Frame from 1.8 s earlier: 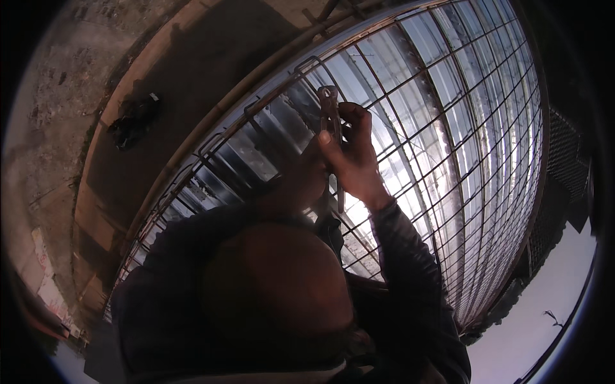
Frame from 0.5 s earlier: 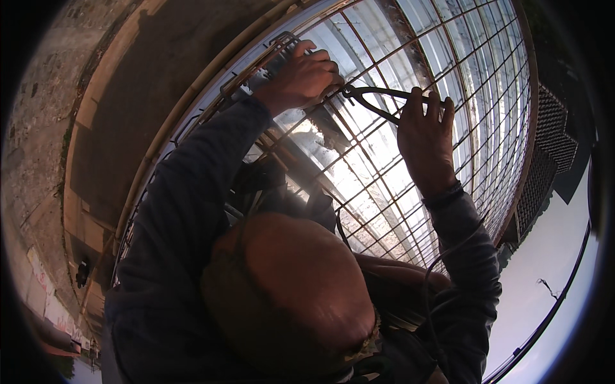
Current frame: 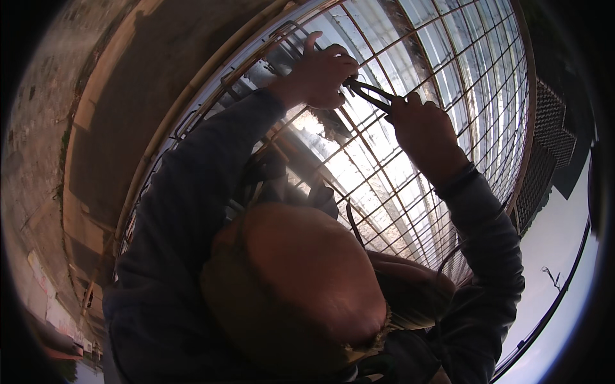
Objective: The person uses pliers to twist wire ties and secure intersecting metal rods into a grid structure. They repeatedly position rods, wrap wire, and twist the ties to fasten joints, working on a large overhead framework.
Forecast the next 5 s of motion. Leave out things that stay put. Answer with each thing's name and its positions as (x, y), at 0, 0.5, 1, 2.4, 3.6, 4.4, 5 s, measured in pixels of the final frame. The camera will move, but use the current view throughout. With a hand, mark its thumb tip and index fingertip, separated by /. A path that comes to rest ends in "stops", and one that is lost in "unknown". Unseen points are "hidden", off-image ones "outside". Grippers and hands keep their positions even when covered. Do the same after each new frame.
long-handled steel pliers: (377, 95) (379, 115) (394, 102) (376, 98) (381, 83) (379, 93) (379, 112)
left hand: (339, 94)/(352, 73) (386, 132)/(392, 113) (392, 90)/(396, 59) (298, 22)/(294, 29) (299, 19)/(294, 31) (296, 17)/(291, 31) (297, 13)/(294, 17)
right hand: (397, 113)/(404, 114) (372, 137)/(385, 124) (416, 112)/(414, 105) (401, 123)/(412, 132) (420, 107)/(412, 83) (402, 100)/(407, 104) (406, 136)/(393, 130)

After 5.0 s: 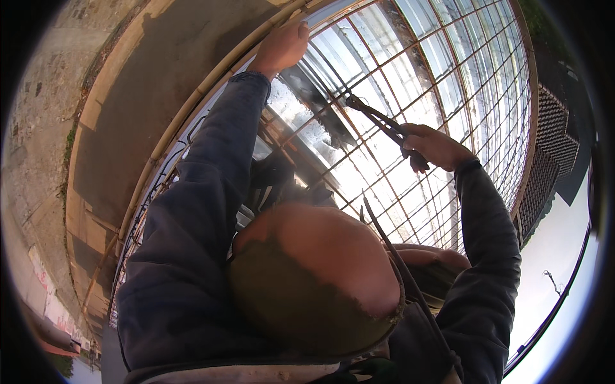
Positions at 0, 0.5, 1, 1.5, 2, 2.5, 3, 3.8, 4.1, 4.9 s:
long-handled steel pliers: (382, 122) (343, 140) (338, 140) (374, 104) stops
thin tie wire: hidden (362, 133) (410, 95) (339, 90) (327, 75) (301, 55) (305, 43) (308, 34) (315, 30) (314, 36)
left hand: (307, 25)/(303, 28) (343, 113)/(349, 111) (339, 108)/(337, 110) (333, 99)/(334, 78) (307, 52)/(307, 45) (295, 40)/(290, 35) (300, 33)/(294, 32) (306, 41)/(307, 37) (303, 40)/(305, 37) (305, 37)/(302, 33)
right hand: (407, 145)/(396, 139) (351, 145)/(364, 120) (423, 82)/(419, 85) (346, 85)/(350, 94) (334, 80)/(333, 81) (308, 61)/(309, 65) (317, 54)/(323, 59) (314, 26)/(312, 25) (339, 35)/(334, 29) (324, 44)/(319, 40)

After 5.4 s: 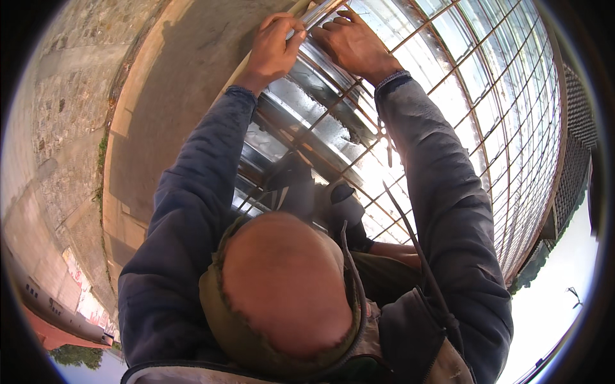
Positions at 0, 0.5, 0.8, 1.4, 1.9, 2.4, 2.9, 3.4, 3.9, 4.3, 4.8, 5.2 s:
long-handled steel pliers: (386, 139) (386, 139) (386, 139) (386, 139) (386, 139) (387, 108) (337, 23) (272, 12) (279, 9) (285, 5) (313, 17) outside
thin tie wire: (308, 31) (313, 33) (312, 33) (309, 33) (308, 16) hidden hidden hidden hidden hidden hidden hidden
left hand: (304, 32)/(301, 26) (306, 40)/(303, 35) (307, 43)/(290, 27) (311, 35)/(293, 19) (312, 34)/(296, 19) outside/(290, 8) (271, 1)/(280, 4) (273, 1)/(280, 1) (358, 19)/outside (365, 11)/outside (381, 12)/outside outside
right hand: (324, 39)/(320, 35) (324, 30)/(329, 26) (290, 45)/(287, 41) (336, 46)/(335, 44) outside (391, 142)/(396, 123) (398, 24)/(394, 14) outside outside outside (393, 7)/outside outside

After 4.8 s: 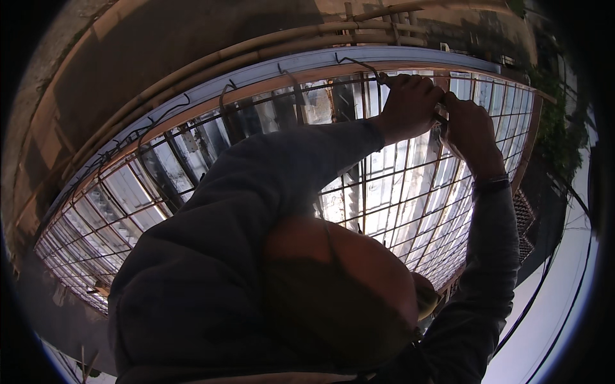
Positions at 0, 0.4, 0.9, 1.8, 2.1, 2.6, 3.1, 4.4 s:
long-handled steel pliers: (437, 109) (444, 94) (446, 85) (436, 151) (409, 187) (455, 177) (400, 210) (371, 235)
left hand: (439, 111)/(438, 96) (445, 99)/(443, 78) (445, 93)/(439, 75) (432, 165)/(435, 148) (393, 189)/(392, 180) (452, 83)/(451, 83) (380, 43)/(374, 53) (438, 266)/(416, 248)
right hand: (449, 114)/(446, 102) (453, 104)/(450, 88) (456, 83)/(456, 74) (440, 160)/(447, 157) (418, 193)/(424, 182) (454, 206)/(463, 196) (385, 229)/(391, 221) (445, 254)/(451, 238)

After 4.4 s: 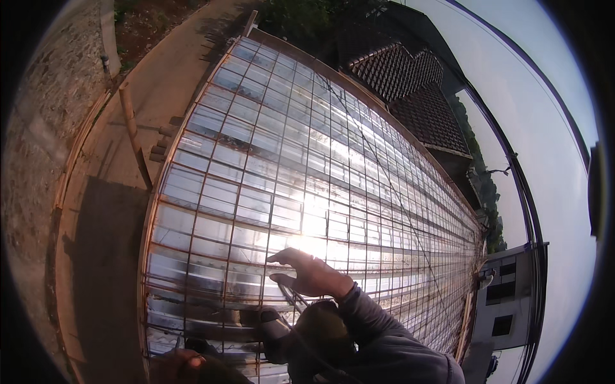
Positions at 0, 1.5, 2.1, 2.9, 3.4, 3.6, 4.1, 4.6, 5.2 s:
left hand: (189, 350)/(189, 347) outside outside outside outside outside unknown
right hand: (275, 280)/(272, 262) (286, 374)/(282, 368) (270, 373)/(271, 363) outside unknown

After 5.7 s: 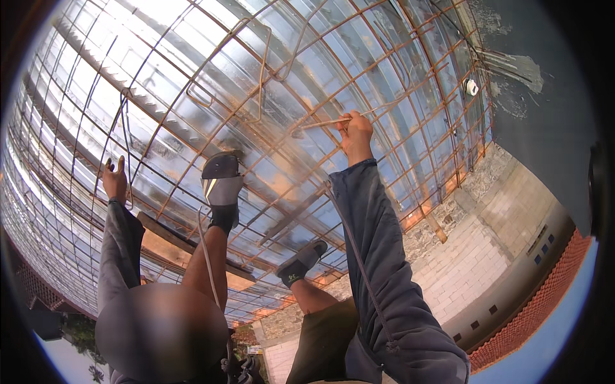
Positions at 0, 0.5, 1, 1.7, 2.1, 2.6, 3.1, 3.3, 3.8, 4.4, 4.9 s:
bent hooked steel rod: (125, 134) (135, 144) (104, 144) (111, 154) (109, 143) (99, 161) (104, 232) (113, 243) (132, 261) (165, 298) (196, 298)
bunch of bent steel rods: (338, 120) (447, 70) outside outside outside outside outside outside hidden outside hidden
left hand: (123, 154)/(114, 157) (135, 169)/(135, 171) (116, 187)/(119, 188) (131, 199)/(136, 198) (127, 190)/(134, 196) (124, 206)/(129, 205) (139, 264)/(147, 265) (151, 276)/(157, 275) (167, 284)/(176, 285) (198, 313)/(205, 314) (221, 311)/(229, 313)
right hand: (359, 111)/(355, 113) (446, 85)/(432, 93) (328, 7)/(329, 18) outside outside outside outside outside unknown

